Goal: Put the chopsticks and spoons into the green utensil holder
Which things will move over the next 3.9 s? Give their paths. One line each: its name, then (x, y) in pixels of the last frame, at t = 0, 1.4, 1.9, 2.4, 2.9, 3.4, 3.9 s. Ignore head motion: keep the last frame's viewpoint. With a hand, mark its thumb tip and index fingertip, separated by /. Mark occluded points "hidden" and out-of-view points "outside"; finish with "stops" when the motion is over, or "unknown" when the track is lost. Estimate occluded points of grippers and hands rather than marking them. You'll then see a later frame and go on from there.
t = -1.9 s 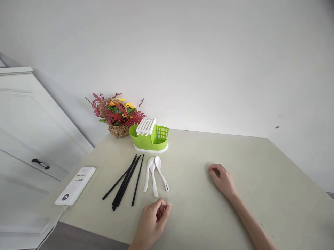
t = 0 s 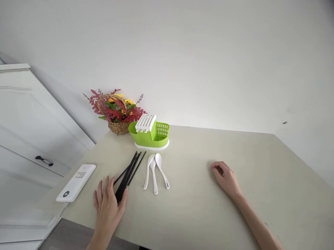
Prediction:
bunch of black chopsticks: (127, 177) (127, 176) (127, 177) (128, 177) (127, 177) (126, 177) (141, 180)
left hand: (126, 190)/(115, 177) (124, 191)/(119, 187) (124, 186)/(118, 182) (122, 188)/(121, 184) (122, 186)/(122, 183) (117, 188)/(121, 181) (143, 185)/(140, 193)

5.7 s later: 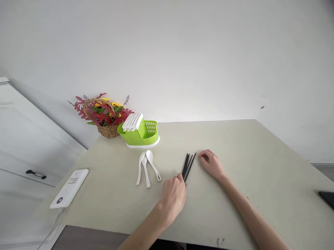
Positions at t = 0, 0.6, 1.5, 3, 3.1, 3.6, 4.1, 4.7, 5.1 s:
bunch of white spoons: (147, 167) (147, 167) (146, 163) (147, 163) (154, 162) (203, 170) (209, 170) (211, 173) (212, 174)
right hand: (202, 157)/(199, 158) (202, 157)/(199, 158) (202, 157)/(199, 158) (203, 156)/(199, 157) (204, 155)/(201, 155) (221, 150)/(219, 148) (218, 150)/(215, 148) (216, 150)/(214, 148) (219, 149)/(218, 148)

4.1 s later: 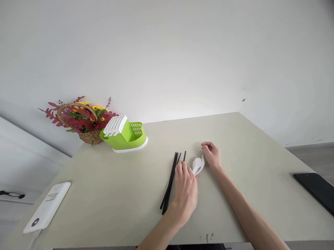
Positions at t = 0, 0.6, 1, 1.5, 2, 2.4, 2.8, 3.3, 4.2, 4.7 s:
bunch of white spoons: (197, 169) (199, 171) (200, 172) (198, 178) stops
green utensil holder: (125, 135) (125, 135) (125, 135) (125, 135) (124, 136) (139, 136) (178, 131) (185, 133) stops
left hand: (195, 174)/(192, 170) (199, 177)/(193, 172) (203, 181)/(193, 171) (148, 128)/(138, 120) (129, 123)/(124, 117) (147, 119)/(142, 117) (195, 114)/(183, 113) (204, 117)/(193, 114) (155, 180)/(157, 177) (159, 192)/(159, 194)
right hand: (204, 147)/(202, 146) (203, 147)/(201, 146) (206, 146)/(205, 145) (209, 144)/(212, 144) (213, 143)/(216, 142) (212, 142)/(214, 142) (211, 142)/(213, 143) (211, 142)/(213, 143) (217, 160)/(219, 159) unknown

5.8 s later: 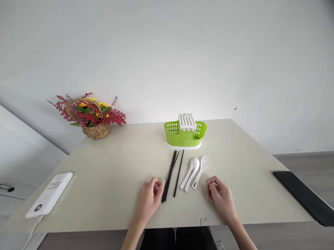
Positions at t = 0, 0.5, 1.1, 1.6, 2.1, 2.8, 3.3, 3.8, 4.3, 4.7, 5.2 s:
pair of black chopsticks: hidden hidden hidden (169, 173) (169, 173) (169, 172) (168, 172) (166, 173) (164, 172) (166, 173) (174, 179)
left hand: (164, 184)/(160, 193) (164, 184)/(160, 191) (164, 184)/(159, 192) (167, 187)/(161, 191) (166, 187)/(161, 192) (165, 185)/(161, 192) (163, 184)/(160, 192) (161, 183)/(159, 191) (159, 182)/(159, 191) (161, 184)/(159, 193) (165, 190)/(162, 200)
right hand: (209, 185)/(208, 189) (207, 185)/(207, 188) (207, 184)/(205, 190) (206, 182)/(204, 190) (206, 183)/(204, 189) (206, 184)/(204, 190) (205, 184)/(204, 189) (206, 184)/(204, 190) (205, 184)/(203, 189) (205, 184)/(203, 190) (201, 186)/(200, 196)

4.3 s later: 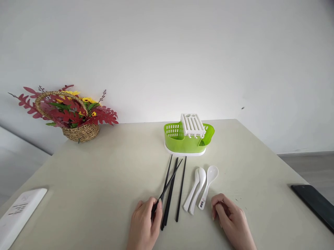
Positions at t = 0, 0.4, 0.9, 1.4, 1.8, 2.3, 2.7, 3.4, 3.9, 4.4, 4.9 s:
pair of black chopsticks: (165, 190) (167, 191) (178, 200) (187, 210) (193, 212) (195, 213) (197, 209) (197, 208) (198, 210) (199, 209) (199, 200)
left hand: (159, 204)/(158, 216) (161, 207)/(159, 219) (167, 218)/(163, 232) (169, 231)/(167, 242) (172, 233)/(168, 246) (172, 230)/(167, 243) (168, 221)/(165, 238) (163, 225)/(168, 241) (166, 225)/(167, 241) (167, 223)/(164, 242) (160, 221)/(157, 239)
right hand: (216, 204)/(213, 211) (215, 204)/(213, 211) (213, 211)/(211, 224) (194, 216)/(186, 204) (194, 214)/(189, 210) (195, 208)/(193, 214) (201, 202)/(197, 209) (205, 200)/(200, 205) (203, 202)/(201, 209) (203, 203)/(200, 209) (219, 190)/(214, 195)

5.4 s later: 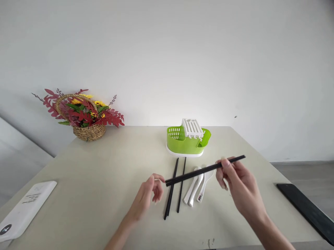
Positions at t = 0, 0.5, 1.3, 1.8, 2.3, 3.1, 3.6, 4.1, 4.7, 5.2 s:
pair of black chopsticks: (205, 170) (195, 116) (179, 122) stops
left hand: (155, 178)/(164, 189) (159, 153)/(163, 160) (164, 155)/(163, 164) (165, 156)/(163, 165) (165, 157)/(162, 166) (165, 160)/(163, 168) (166, 159)/(164, 168) (168, 164)/(165, 170) (174, 181)/(169, 183) (171, 181)/(168, 183)
right hand: (224, 161)/(217, 167) (198, 107)/(202, 116) (178, 113)/(183, 118) (178, 116)/(183, 120) (185, 113)/(182, 107) (180, 119)/(178, 115) (179, 114)/(178, 103) (172, 150)/(167, 153) (189, 170)/(191, 175) (190, 184)/(191, 188)

